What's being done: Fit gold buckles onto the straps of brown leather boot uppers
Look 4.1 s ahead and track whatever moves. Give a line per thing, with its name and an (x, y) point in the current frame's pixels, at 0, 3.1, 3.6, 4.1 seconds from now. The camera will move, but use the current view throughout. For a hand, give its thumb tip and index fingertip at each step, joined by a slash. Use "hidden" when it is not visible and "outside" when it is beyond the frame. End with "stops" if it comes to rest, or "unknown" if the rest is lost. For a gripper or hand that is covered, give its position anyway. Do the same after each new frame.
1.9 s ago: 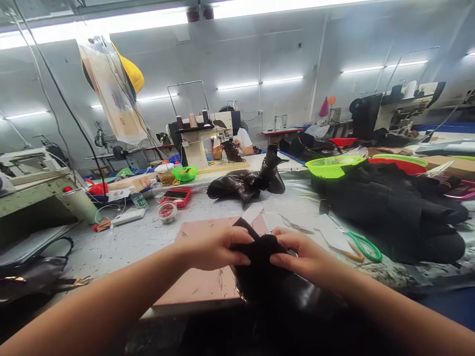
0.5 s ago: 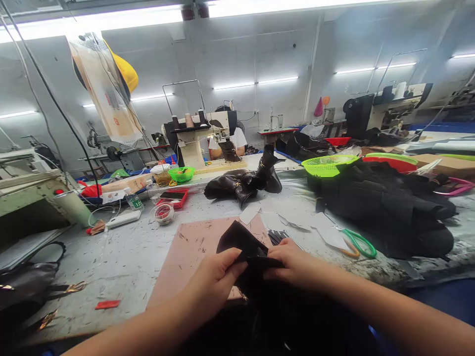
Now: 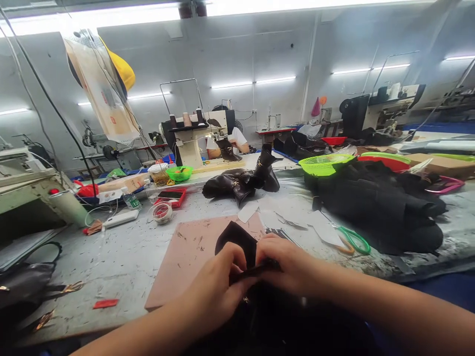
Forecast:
brown leather boot upper with gold buckle: (245, 272) (222, 310) (228, 314) (229, 312)
right hand: (257, 279)/(260, 273) (251, 298)/(251, 310) (251, 296)/(253, 306) (273, 335)/(279, 321)

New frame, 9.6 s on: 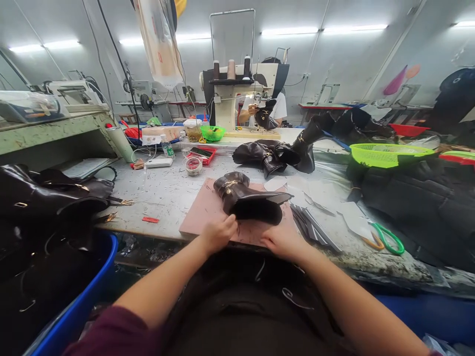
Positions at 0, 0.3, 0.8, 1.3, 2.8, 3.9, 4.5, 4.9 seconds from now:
brown leather boot upper with gold buckle: (245, 199) (244, 194) (254, 188) (258, 192) (242, 193) (245, 197) stops
left hand: (232, 225)/(233, 224) (229, 203)/(223, 192) (231, 158)/(232, 157) (243, 166)/(239, 164) (223, 207)/(231, 201) (238, 227)/(236, 227) stops
right hand: (261, 233)/(258, 226) (260, 205)/(258, 196) (259, 184)/(255, 173) (259, 173)/(258, 176) (261, 203)/(259, 203) (256, 225)/(258, 226) (257, 228)/(261, 231) (257, 228)/(261, 230)

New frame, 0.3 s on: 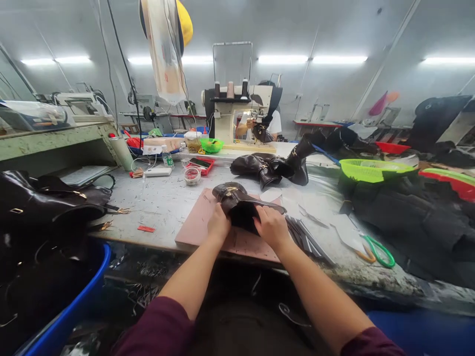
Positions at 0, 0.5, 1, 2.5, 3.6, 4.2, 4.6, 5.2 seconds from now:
brown leather boot upper with gold buckle: (241, 205) (251, 199) (254, 203) (240, 204) (242, 208) stops
left hand: (227, 213)/(221, 202) (230, 170)/(231, 169) (240, 177)/(237, 175) (220, 217)/(228, 211) (235, 238)/(233, 237) (235, 238)/(233, 235) (235, 239)/(232, 237) (253, 268)/(246, 241)
right hand: (257, 216)/(255, 207) (256, 195)/(252, 184) (256, 185)/(255, 187) (258, 214)/(256, 214) (253, 236)/(255, 237) (253, 239)/(257, 242) (253, 239)/(257, 241) (255, 237)/(257, 236)

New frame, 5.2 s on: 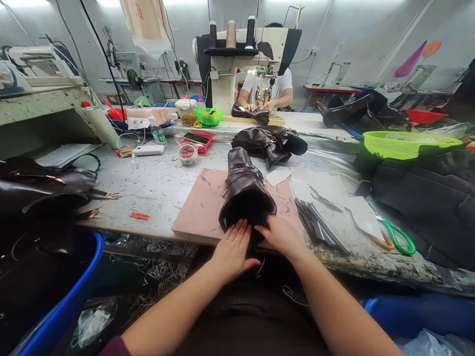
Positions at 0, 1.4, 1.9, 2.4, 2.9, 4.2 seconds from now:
brown leather boot upper with gold buckle: (246, 192) (244, 196) (246, 198) (242, 201) (235, 200) (261, 199)
left hand: (257, 261)/(249, 232) (234, 215)/(240, 213) (234, 238)/(238, 224) (223, 216)/(216, 195) (243, 220)/(250, 220) (256, 239)/(260, 227)
right hand: (259, 226)/(262, 225) (241, 208)/(237, 190) (244, 225)/(234, 215) (242, 239)/(234, 222) (236, 215)/(228, 201) (263, 231)/(256, 209)

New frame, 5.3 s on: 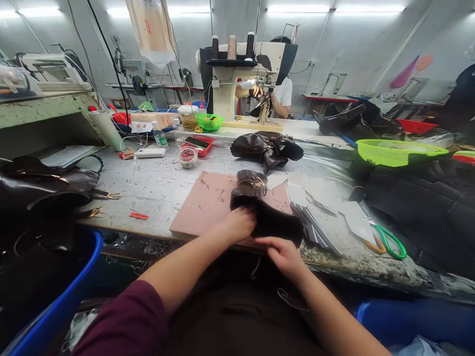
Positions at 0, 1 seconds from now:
right hand: (270, 246)/(254, 237) (268, 236)/(262, 238)

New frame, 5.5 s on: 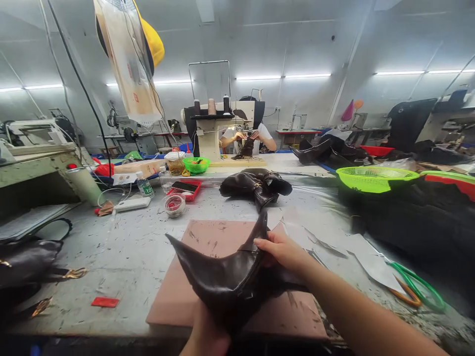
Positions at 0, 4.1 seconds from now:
left hand: (222, 274)/(238, 261) outside

